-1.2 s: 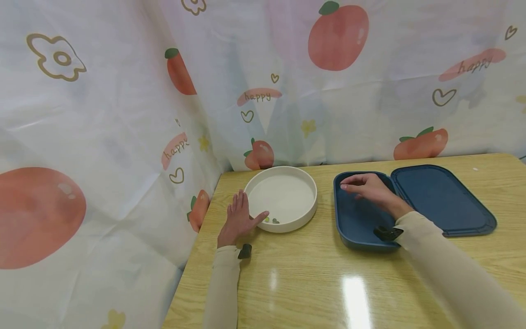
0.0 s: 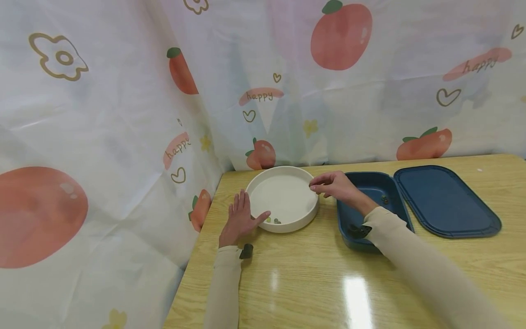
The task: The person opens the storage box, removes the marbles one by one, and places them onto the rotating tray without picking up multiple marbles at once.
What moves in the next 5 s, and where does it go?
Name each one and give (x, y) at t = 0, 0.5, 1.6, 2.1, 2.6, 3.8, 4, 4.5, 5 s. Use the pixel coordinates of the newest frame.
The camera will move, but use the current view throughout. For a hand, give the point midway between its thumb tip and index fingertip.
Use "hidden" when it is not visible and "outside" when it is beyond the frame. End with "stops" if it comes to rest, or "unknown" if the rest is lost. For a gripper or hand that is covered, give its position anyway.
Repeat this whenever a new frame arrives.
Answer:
small glass marble: (311, 187) (301, 193) (297, 197) (289, 198) (287, 200) (287, 200) hidden hidden hidden
right hand: (319, 185) (310, 192) (306, 196) (298, 197) (295, 199) (297, 197) (299, 193) (334, 172) (365, 173)

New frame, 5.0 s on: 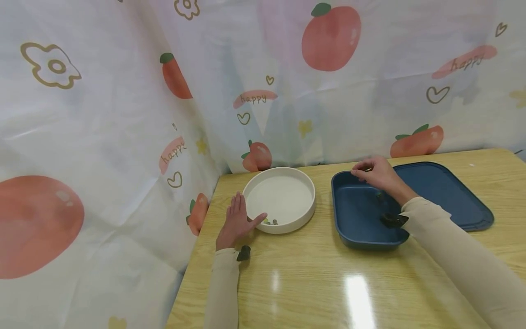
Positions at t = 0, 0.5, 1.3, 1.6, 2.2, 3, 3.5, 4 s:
green glass marble: (379, 194) hidden hidden hidden hidden hidden (352, 190) (343, 186)
right hand: (360, 171) (372, 186) (379, 188) (378, 188) (379, 188) (377, 194) (360, 191) (352, 185)

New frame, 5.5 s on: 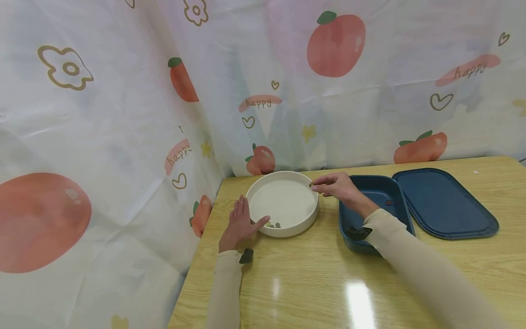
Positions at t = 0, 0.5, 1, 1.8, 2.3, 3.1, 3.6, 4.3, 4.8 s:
green glass marble: (311, 186) (300, 191) (293, 196) (286, 199) (285, 202) (284, 206) hidden hidden (290, 224)
right hand: (321, 185) (310, 190) (303, 195) (296, 198) (295, 202) (293, 205) (295, 203) (311, 186) (339, 177)

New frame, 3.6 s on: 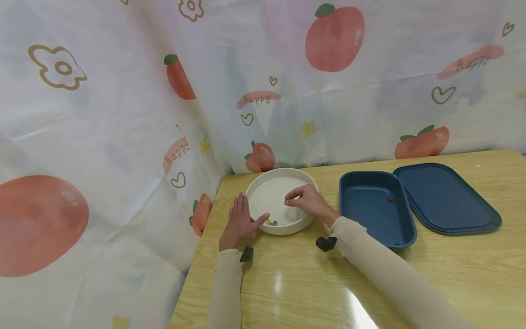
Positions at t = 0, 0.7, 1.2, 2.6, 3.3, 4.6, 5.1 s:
red glass marble: (390, 198) (390, 198) hidden hidden hidden (358, 193) (346, 188)
right hand: (294, 201) (311, 183) (339, 174) (387, 191) (387, 193) (365, 193) (353, 187)

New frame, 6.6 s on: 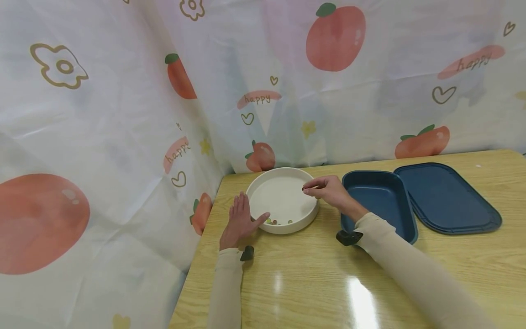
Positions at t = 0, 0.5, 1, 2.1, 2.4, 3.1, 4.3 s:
red glass marble: (303, 189) (294, 193) (288, 198) (286, 204) (286, 204) (283, 223) (283, 223)
right hand: (313, 188) (303, 192) (298, 197) (296, 204) stops

